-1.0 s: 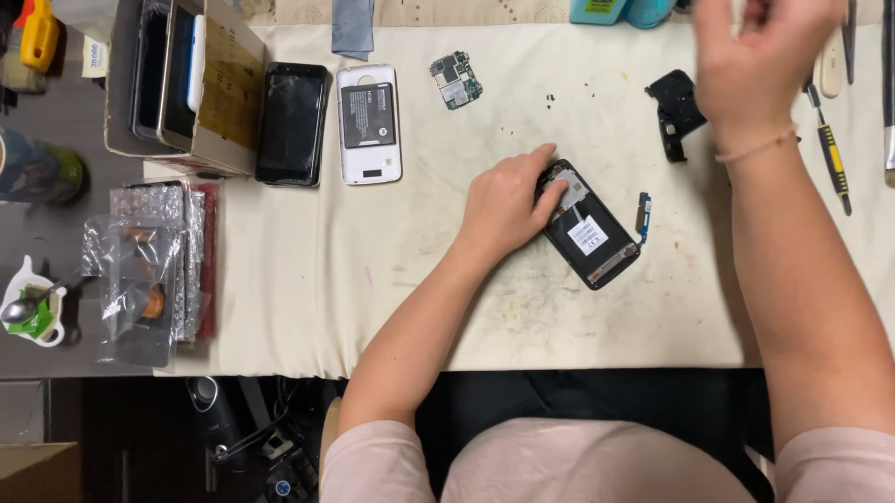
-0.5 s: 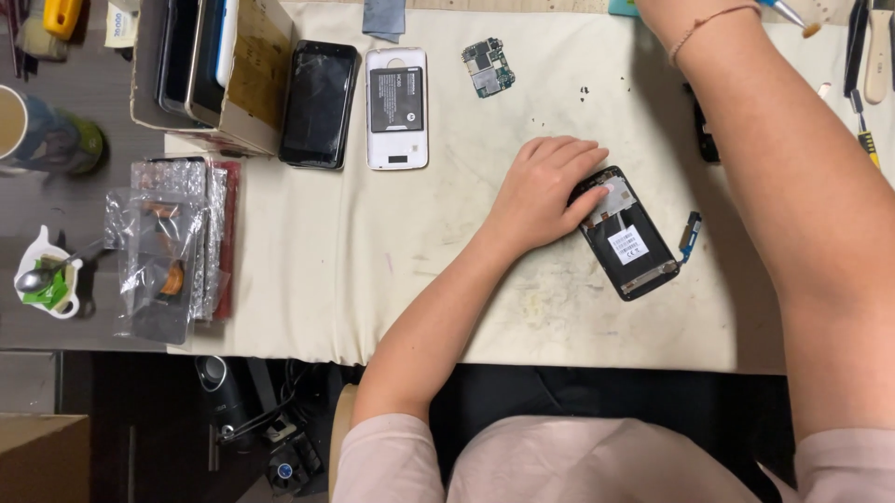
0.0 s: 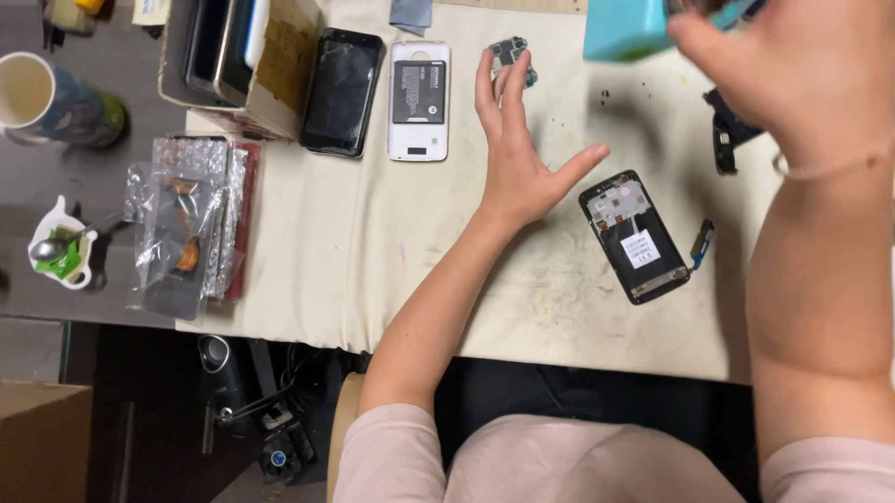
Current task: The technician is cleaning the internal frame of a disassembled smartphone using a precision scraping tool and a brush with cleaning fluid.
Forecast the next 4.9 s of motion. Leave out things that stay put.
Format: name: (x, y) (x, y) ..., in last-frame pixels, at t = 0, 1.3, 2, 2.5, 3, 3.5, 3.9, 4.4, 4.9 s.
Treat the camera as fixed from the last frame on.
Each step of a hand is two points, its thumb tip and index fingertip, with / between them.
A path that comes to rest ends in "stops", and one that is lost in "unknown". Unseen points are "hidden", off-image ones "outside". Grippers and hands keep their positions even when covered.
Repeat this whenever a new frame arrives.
teal dispenser bottle with metal flip lid: (636, 28) (584, 144) (568, 131) (580, 133) (575, 130) (532, 140) (532, 143) (534, 142) (544, 142)
small blue-handled brush: hidden (685, 110) (645, 102) (652, 106) (653, 101) (747, 83) (717, 71) (683, 57) (646, 66)
left hand: (604, 148)/(525, 56) (589, 158)/(552, 103) (564, 132)/(581, 101) (586, 146)/(589, 105) (561, 157)/(567, 97) (577, 153)/(531, 106) (556, 149)/(544, 109) (555, 150)/(544, 99) (583, 152)/(559, 108)
right hand: (695, 7)/(726, 7) (619, 169)/(651, 120) (588, 168)/(649, 141) (590, 161)/(663, 148) (579, 139)/(631, 120) (863, 75)/(810, 13) (836, 31)/(776, 10) (756, 15)/(735, 21) (656, 52)/(660, 58)

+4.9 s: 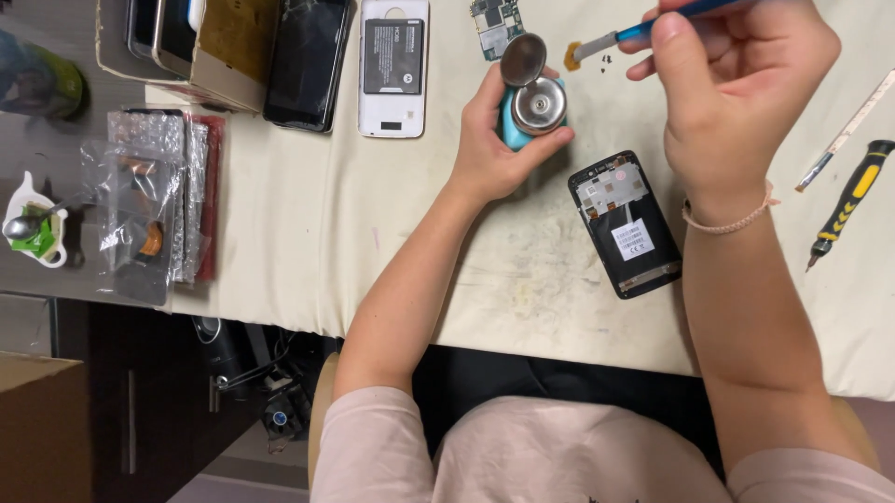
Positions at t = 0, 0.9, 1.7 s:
teal dispenser bottle with metal flip lid: (531, 113) (503, 95) (525, 117)
small blue-handled brush: (650, 27) (632, 69) (605, 74)
left hand: (571, 130)/(547, 75) (548, 109)/(508, 42) (575, 137)/(544, 81)
right hand: (663, 8)/(669, 17) (660, 27)/(634, 22) (615, 44)/(592, 73)

